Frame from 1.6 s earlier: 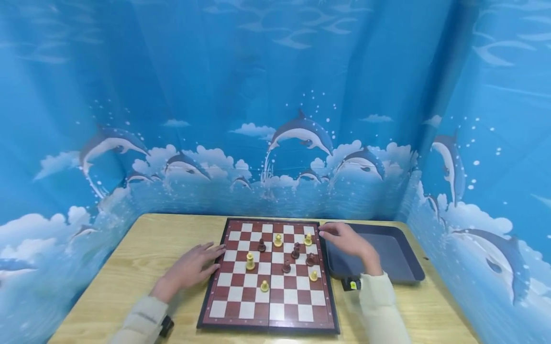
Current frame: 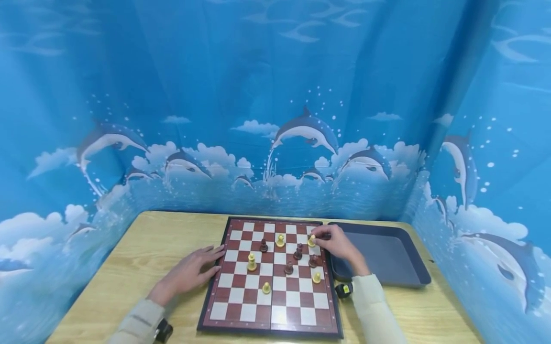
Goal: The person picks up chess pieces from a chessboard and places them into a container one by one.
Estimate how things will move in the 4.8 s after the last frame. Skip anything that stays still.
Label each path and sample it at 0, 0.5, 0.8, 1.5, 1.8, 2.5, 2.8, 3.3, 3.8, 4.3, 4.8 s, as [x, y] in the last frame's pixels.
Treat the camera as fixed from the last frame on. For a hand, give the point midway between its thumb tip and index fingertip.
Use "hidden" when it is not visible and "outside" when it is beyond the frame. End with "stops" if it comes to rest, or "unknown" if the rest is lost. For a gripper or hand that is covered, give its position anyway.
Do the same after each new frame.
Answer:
cream chess bishop: [312, 241] [311, 239] [314, 237] [323, 232] [330, 230] [341, 228] [343, 230] [351, 237] [351, 241] stops
right hand: [310, 239] [311, 236] [313, 233] [321, 228] [329, 226] [340, 224] [342, 226] [350, 233] [351, 239] [352, 235] [346, 237]

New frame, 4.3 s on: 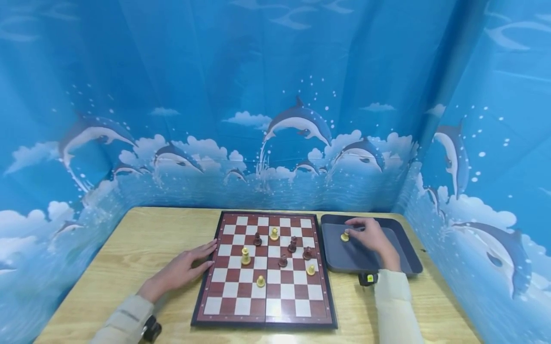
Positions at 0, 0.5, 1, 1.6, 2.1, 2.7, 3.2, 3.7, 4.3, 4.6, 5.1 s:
dark brown chess pawn: [307, 254] [307, 254] [307, 254] [307, 254] [307, 253] [306, 253] [306, 253] [306, 243] [310, 230] [316, 224] [330, 218]
right hand: [346, 228] [340, 229] [331, 228] [312, 239] [304, 248] [306, 252] [306, 252] [305, 241] [311, 225] [317, 218] [331, 213]

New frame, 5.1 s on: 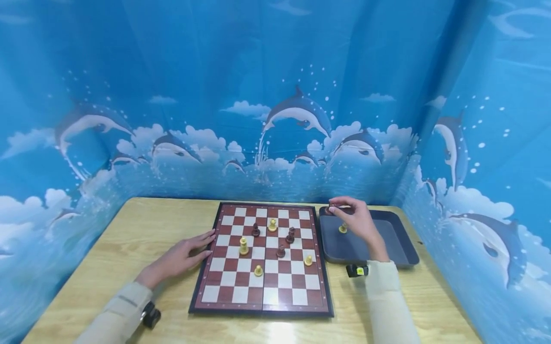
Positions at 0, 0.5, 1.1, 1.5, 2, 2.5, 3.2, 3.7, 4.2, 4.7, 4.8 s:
dark brown chess pawn: [328, 210] [337, 210] [349, 213] [353, 216] [359, 222] [358, 229] stops
right hand: [329, 205] [338, 206] [350, 209] [353, 211] [359, 217] [357, 225] [356, 226] [357, 223] [357, 218] [351, 218] [350, 219]

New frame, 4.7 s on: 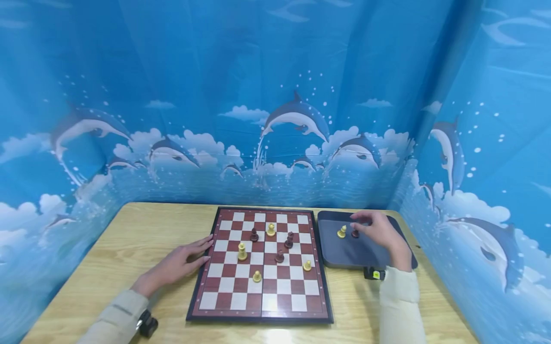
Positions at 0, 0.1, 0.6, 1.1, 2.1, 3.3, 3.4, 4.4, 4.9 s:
cream chess pawn: [307, 266] [307, 266] [307, 266] [307, 266] [307, 265] [308, 248] [310, 245] [355, 223] [373, 225]
right hand: [350, 222] [349, 223] [342, 226] [321, 229] [306, 263] [306, 248] [307, 246] [353, 223] [372, 223]

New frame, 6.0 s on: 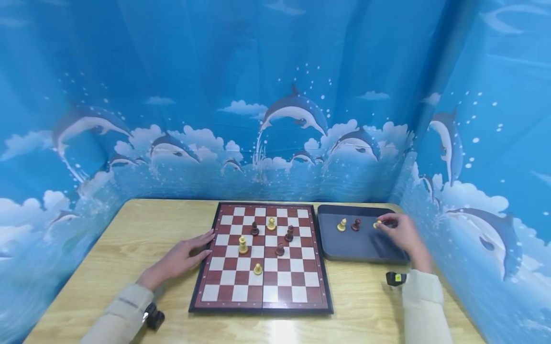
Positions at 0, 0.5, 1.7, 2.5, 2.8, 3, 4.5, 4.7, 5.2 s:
tall dark brown chess piece: [289, 234] [289, 234] [289, 234] [289, 234] [289, 234] [289, 234] [307, 222] [313, 216] [335, 211]
right hand: [376, 223] [371, 228] [365, 218] [313, 216] [295, 225] [291, 230] [305, 218] [312, 215] [337, 205]

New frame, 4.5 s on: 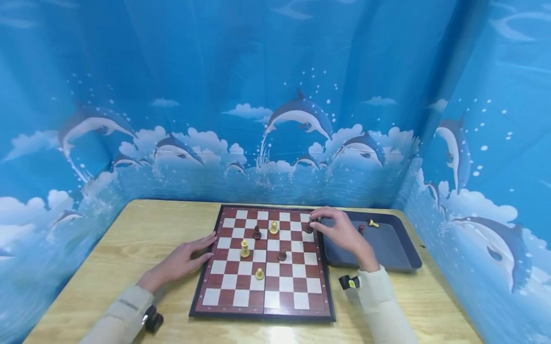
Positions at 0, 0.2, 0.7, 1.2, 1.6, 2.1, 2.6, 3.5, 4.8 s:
tall dark brown chess piece: [310, 226] [317, 221] [339, 216] [360, 216] [367, 218] [372, 220] [374, 224] [373, 230] hidden
right hand: [308, 222] [315, 219] [340, 210] [360, 209] [369, 211] [374, 214] [376, 218] [376, 222] [339, 216]

